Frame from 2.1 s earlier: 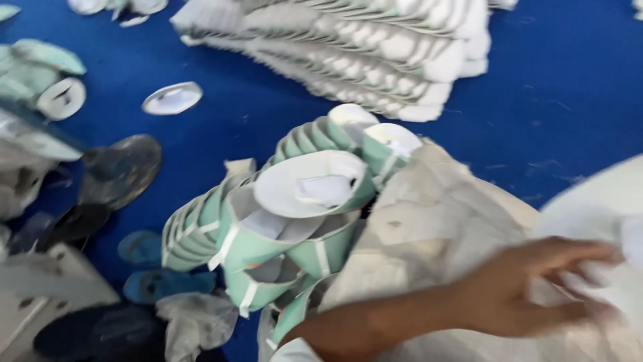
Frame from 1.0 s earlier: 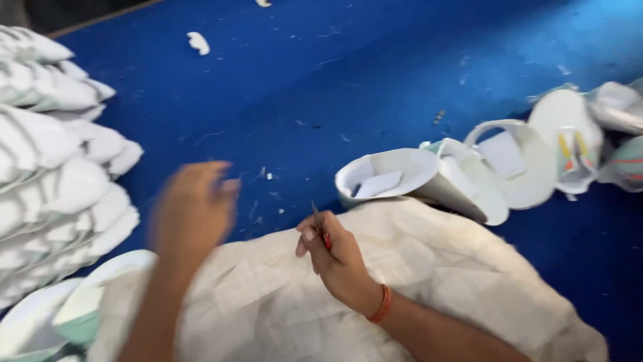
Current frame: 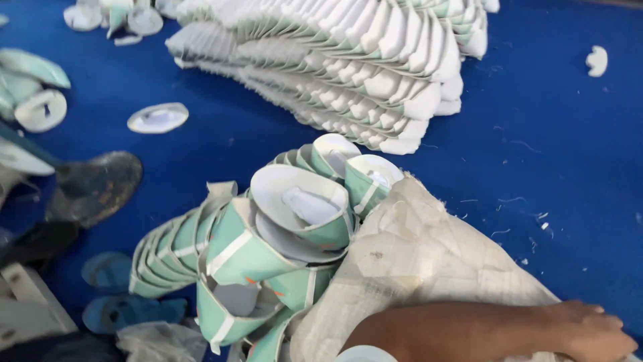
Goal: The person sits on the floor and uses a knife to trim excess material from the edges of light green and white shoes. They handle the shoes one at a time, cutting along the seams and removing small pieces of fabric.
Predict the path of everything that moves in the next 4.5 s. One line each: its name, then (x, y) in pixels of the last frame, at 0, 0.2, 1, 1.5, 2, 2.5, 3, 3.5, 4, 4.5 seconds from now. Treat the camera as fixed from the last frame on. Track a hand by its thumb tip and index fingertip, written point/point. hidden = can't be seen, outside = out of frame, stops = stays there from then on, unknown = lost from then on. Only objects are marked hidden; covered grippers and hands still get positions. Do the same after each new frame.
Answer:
red-handled thread snips: hidden hidden outside outside (584, 269) (598, 265) (632, 278) (615, 283) outside (525, 283)
green and white shoe upper: hidden hidden outside (629, 235) (595, 218) outside outside (481, 282) (495, 289) (488, 263)
left hand: (638, 344)/(640, 314) (636, 321)/(618, 273) (603, 286)/(603, 262) (569, 268)/(610, 252) (575, 243)/(581, 233) (574, 227)/(578, 214) (575, 228)/(560, 210) (419, 346)/(425, 358) (473, 314)/(476, 295) (464, 280)/(476, 276)
right hand: (526, 179)/(530, 169) (542, 190)/(547, 175) outside outside (579, 276)/(603, 279) (592, 271)/(607, 278) (635, 271)/(631, 277) (564, 291)/(576, 273) (616, 274)/(611, 272) (522, 295)/(539, 286)

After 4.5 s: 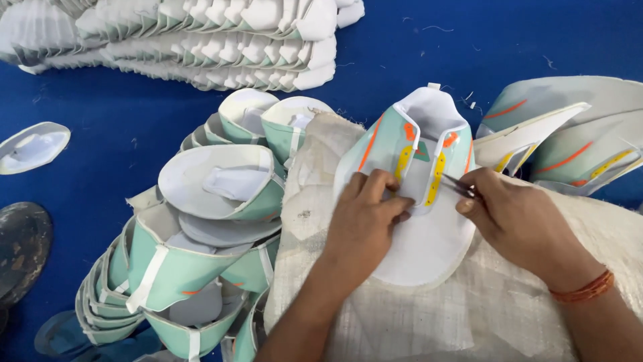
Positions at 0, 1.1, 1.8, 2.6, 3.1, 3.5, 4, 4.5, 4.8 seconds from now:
red-handled thread snips: (458, 187) (427, 208) (425, 206) (438, 222) outside (565, 212) (529, 228) (521, 206) (512, 221)
green and white shoe upper: (412, 186) (412, 187) (418, 184) (413, 194) (538, 160) (464, 168) (439, 208) (441, 208) (447, 199)
left hand: (400, 209)/(410, 200) (394, 201)/(396, 197) (386, 209)/(392, 200) (414, 137)/(386, 89) (497, 179)/(475, 136) (401, 174)/(416, 124) (463, 234)/(461, 225) (432, 189)/(435, 198) (423, 171)/(425, 193)
right hand: (458, 200)/(472, 184) (430, 224)/(447, 207) (426, 223)/(446, 205) (430, 239)/(439, 212) (618, 193)/(620, 182) (524, 213)/(524, 196) (495, 228)/(481, 210) (493, 204)/(487, 190) (491, 236)/(529, 207)

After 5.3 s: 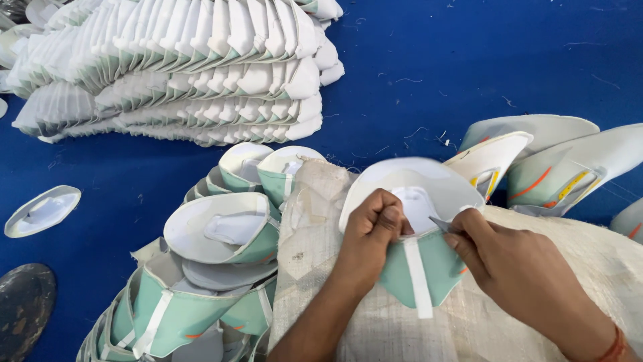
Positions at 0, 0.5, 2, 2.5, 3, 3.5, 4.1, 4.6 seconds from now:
red-handled thread snips: (445, 226) (470, 220) (507, 198) (505, 208) (483, 242) (433, 217) (419, 224) (411, 218)
green and white shoe upper: (412, 229) (422, 230) (383, 200) (447, 290) (448, 266) (462, 264) (466, 263) (472, 264)
left hand: (396, 203)/(398, 218) (375, 202)/(345, 178) (407, 246)/(397, 237) (418, 243)/(422, 213) (393, 196)/(392, 187) (407, 203)/(400, 200) (380, 210)/(382, 204) (387, 214)/(389, 213)
right hand: (447, 242)/(464, 231) (452, 227)/(473, 222) (471, 210)/(488, 178) (475, 223)/(470, 201) (467, 229)/(470, 211) (425, 224)/(436, 217) (406, 232)/(419, 209) (414, 234)/(423, 225)

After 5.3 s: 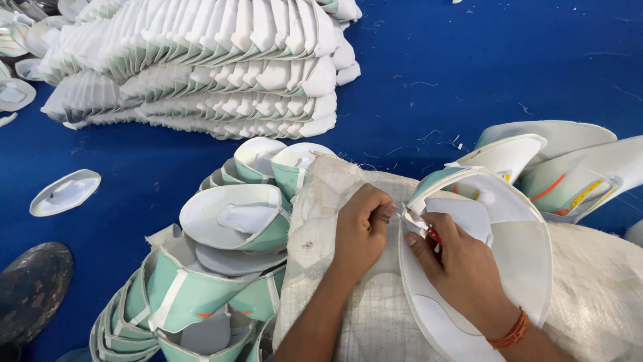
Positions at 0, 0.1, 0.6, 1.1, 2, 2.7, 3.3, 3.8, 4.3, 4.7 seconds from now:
red-handled thread snips: (422, 227) (422, 226) (444, 208) (453, 231) (423, 260) (413, 256) (408, 259) (502, 234) (488, 211) (489, 209)
green and white shoe upper: (477, 261) (477, 261) (477, 262) (429, 240) (424, 237) (424, 241) (427, 237) (425, 241) (417, 236) (418, 240)
left hand: (390, 205)/(388, 209) (390, 207)/(390, 210) (398, 233)/(388, 209) (371, 229)/(391, 198) (387, 231)/(392, 230) (393, 230)/(392, 234) (384, 207)/(385, 190) (418, 222)/(409, 204) (371, 295)/(370, 287) (379, 279)/(388, 241)
right hand: (412, 239)/(428, 221) (412, 239)/(428, 220) (441, 216)/(441, 212) (448, 238)/(455, 232) (419, 273)/(440, 258) (416, 267)/(433, 254) (412, 276)/(430, 259) (481, 232)/(510, 219) (489, 221)/(484, 222) (492, 221)/(482, 226)

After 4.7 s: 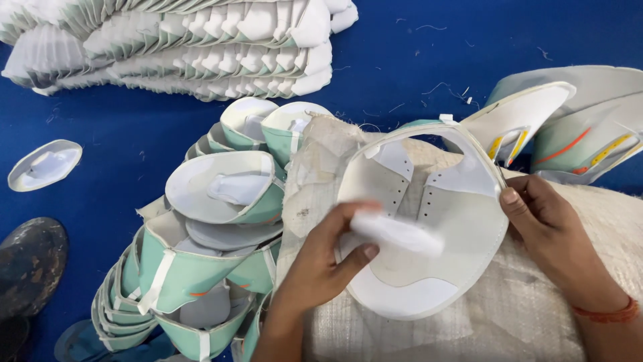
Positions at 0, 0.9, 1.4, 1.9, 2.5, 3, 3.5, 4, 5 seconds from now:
red-handled thread snips: (501, 178) hidden hidden hidden (511, 228) (553, 224) (520, 233) (536, 228) (572, 254)
green and white shoe upper: (422, 216) hidden hidden hidden (414, 250) (425, 260) (461, 244) (424, 204) (457, 215)

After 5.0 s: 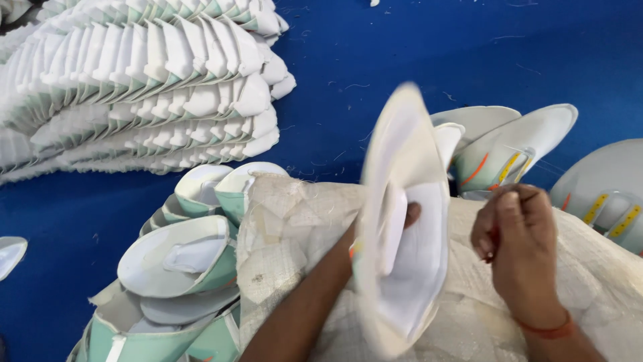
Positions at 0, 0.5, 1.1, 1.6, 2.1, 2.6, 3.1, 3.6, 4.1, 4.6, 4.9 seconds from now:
red-handled thread snips: (492, 239) hidden hidden (470, 229) (505, 219) (469, 232) (444, 251) (425, 241) (415, 238) (423, 252) (413, 240)
green and white shoe upper: (402, 221) (449, 192) (199, 122) (182, 234) stops
green and white shoe upper: (448, 146) (448, 146) (448, 146) (448, 146) (423, 133) (328, 259) (318, 279) (318, 294) (323, 346) (323, 347) (336, 348)
green and white shoe upper: (477, 121) (477, 121) (477, 121) (477, 121) (477, 121) (434, 186) (412, 210) stops
green and white shoe upper: (512, 151) (512, 151) (512, 151) (512, 151) (512, 151) (544, 184) (494, 206) stops
left hand: (407, 213)/(411, 198) (437, 194)/(436, 173) (269, 172)/(270, 155) (296, 145)/(282, 125) (392, 136)/(371, 135) (272, 218)/(261, 203) (295, 243)/(324, 229) outside/(328, 336) outside outside outside
right hand: (507, 197)/(499, 198) (386, 164)/(379, 167) (415, 220)/(412, 218) (444, 234)/(443, 237) (492, 215)/(480, 218) (461, 230)/(467, 219) (437, 273)/(435, 248) (430, 263)/(430, 233) (431, 264)/(431, 228) (431, 270)/(437, 234) (427, 262)/(429, 228)

